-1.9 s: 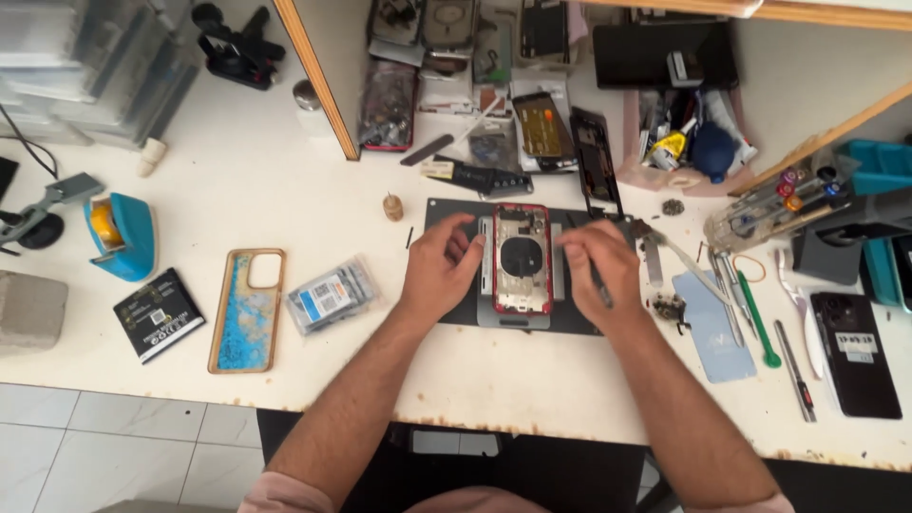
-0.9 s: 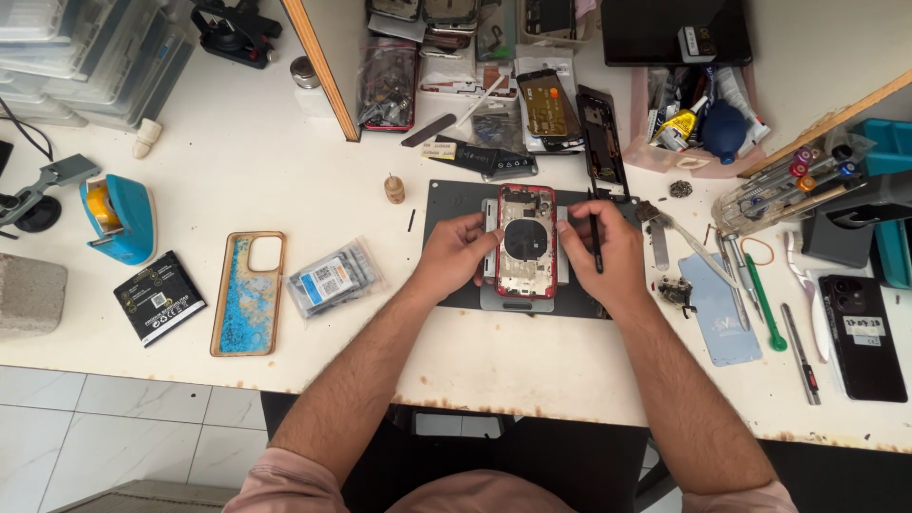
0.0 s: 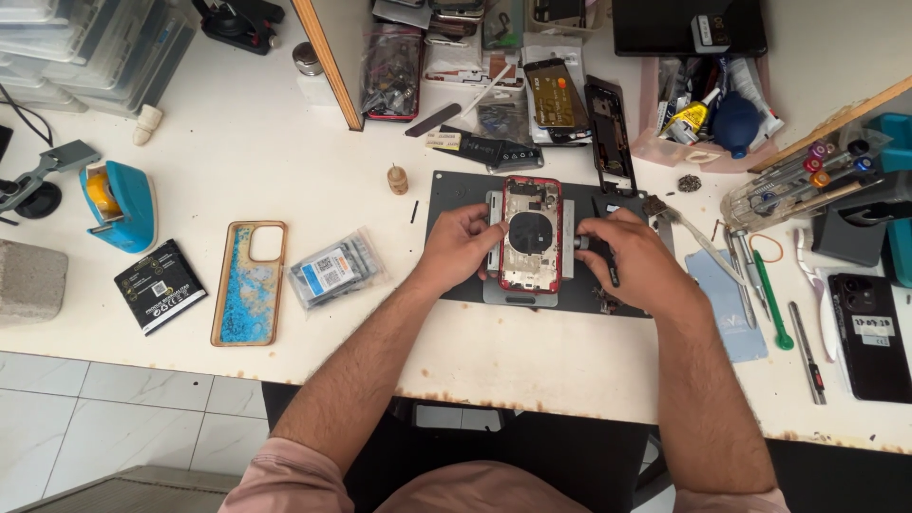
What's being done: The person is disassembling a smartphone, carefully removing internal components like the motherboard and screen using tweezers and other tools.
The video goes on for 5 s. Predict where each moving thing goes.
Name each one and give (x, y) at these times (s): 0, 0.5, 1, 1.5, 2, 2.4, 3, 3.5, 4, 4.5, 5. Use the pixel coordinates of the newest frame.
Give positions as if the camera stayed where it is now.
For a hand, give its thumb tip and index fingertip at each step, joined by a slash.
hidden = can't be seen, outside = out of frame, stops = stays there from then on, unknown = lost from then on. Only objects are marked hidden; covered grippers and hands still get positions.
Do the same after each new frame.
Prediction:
red phone housing: (530, 235) (531, 235) (531, 235) (531, 235) (530, 235) (532, 234) (531, 237) (540, 223) (539, 216) stops
black tweezers: (610, 261) (626, 257) (616, 259) (619, 264) (616, 258) (620, 256) (595, 182) (652, 182) (655, 190) stops
left hand: (502, 230)/(504, 225) (502, 227)/(504, 223) (502, 227)/(503, 223) (501, 228)/(504, 226) (502, 230)/(504, 221) (511, 220)/(476, 185) (506, 285)/(519, 299) (532, 289)/(489, 238) (535, 278)/(487, 212) (518, 276)/(485, 205) (517, 272)/(486, 203)
right hand: (585, 253)/(578, 232) (583, 254)/(583, 234) (586, 259)/(583, 236) (588, 253)/(581, 238) (585, 252)/(579, 232) (587, 255)/(586, 233) (561, 187)/(579, 191) (595, 163)/(627, 177) (596, 169)/(627, 181) stops

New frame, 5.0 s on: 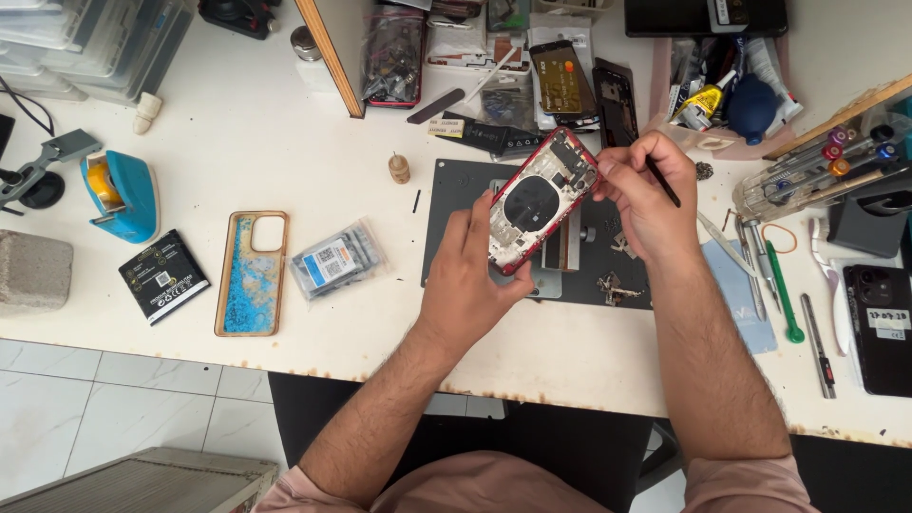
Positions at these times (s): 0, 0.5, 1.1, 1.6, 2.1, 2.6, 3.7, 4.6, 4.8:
red phone housing: (540, 201) (536, 202) (539, 197) (539, 196) (538, 197) (536, 198) (529, 184) (524, 218) (521, 221)
black tweezers: (661, 181) (687, 175) (610, 272) (606, 271) (609, 269) (701, 282) (678, 316) stops
left hand: (519, 263)/(488, 192) (524, 265)/(484, 196) (527, 258)/(492, 193) (530, 259)/(493, 194) (529, 258)/(493, 193) (526, 256)/(488, 192) (472, 227)/(493, 209) (514, 271)/(501, 246) (532, 270)/(478, 215)
right hand: (605, 160)/(634, 171) (719, 147)/(645, 128) (568, 257)/(562, 240) (566, 255)/(559, 241) (566, 253)/(559, 238) (656, 257)/(649, 247) (649, 298)/(640, 288) (643, 298)/(636, 287) (638, 302)/(636, 287)

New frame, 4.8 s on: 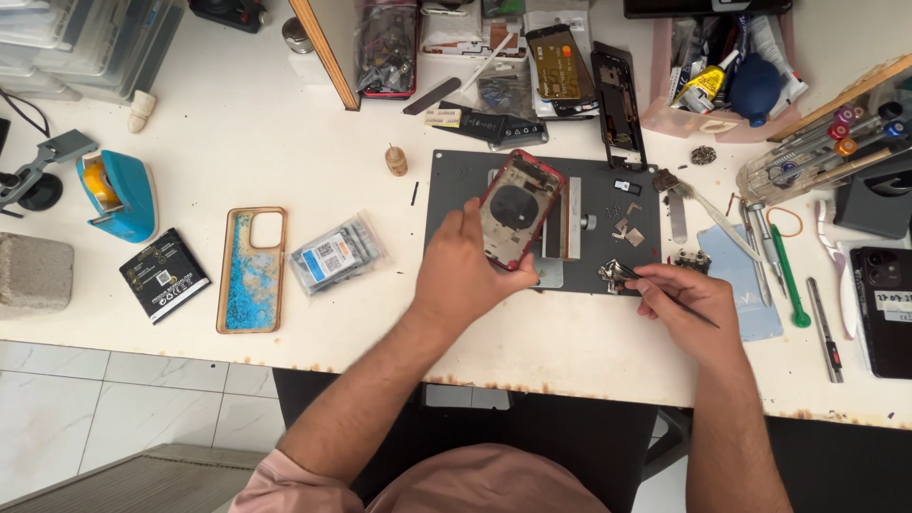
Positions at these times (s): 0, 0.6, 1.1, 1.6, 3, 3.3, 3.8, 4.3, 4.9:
red phone housing: (519, 209) (528, 214) (530, 198) (529, 215) (571, 288) (555, 331) (570, 341) (566, 334) (550, 335)
black tweezers: (678, 302) (677, 302) (688, 306) (718, 296) (649, 292) (652, 292) (675, 263) (667, 286) (641, 288)
bunch of small metal brackets: (614, 275) (614, 275) (614, 275) (614, 275) hidden (615, 272) (591, 302) (568, 331) (549, 332)
left hand: (530, 259)/(475, 204) (564, 278)/(490, 226) (546, 239)/(546, 227) (492, 225)/(482, 223) (539, 302)/(553, 278) (520, 344)/(534, 316) (544, 348)/(553, 333) (538, 345)/(545, 326) (520, 344)/(529, 327)
right hand: (640, 288)/(637, 274) (643, 288)/(638, 274) (649, 283)/(648, 270) (685, 268)/(672, 275) (621, 293)/(634, 285) (620, 292)/(637, 282) (631, 286)/(658, 268) (623, 283)/(649, 278) (616, 279)/(631, 283)

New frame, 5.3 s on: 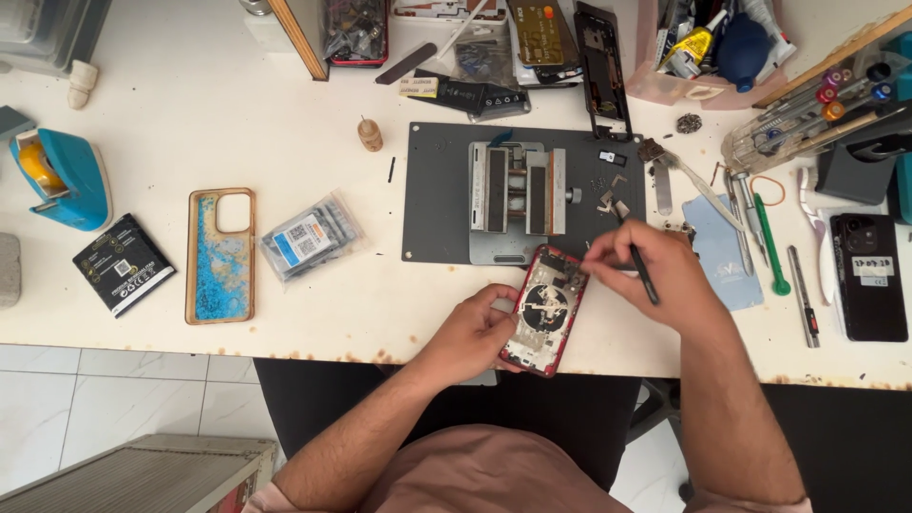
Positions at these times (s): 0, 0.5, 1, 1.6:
red phone housing: (544, 311) (539, 307) (547, 317) (517, 207)
black tweezers: (641, 271) (617, 263) (662, 326) (622, 262)
bunch of small metal brackets: (546, 305) (543, 302) (550, 312) (515, 202)
left hand: (516, 320)/(523, 304) (511, 320)/(520, 301) (513, 333)/(526, 308) (480, 242)/(482, 209)
right hand: (588, 271)/(623, 268) (591, 250)/(611, 258) (592, 285)/(634, 310) (568, 237)/(552, 220)

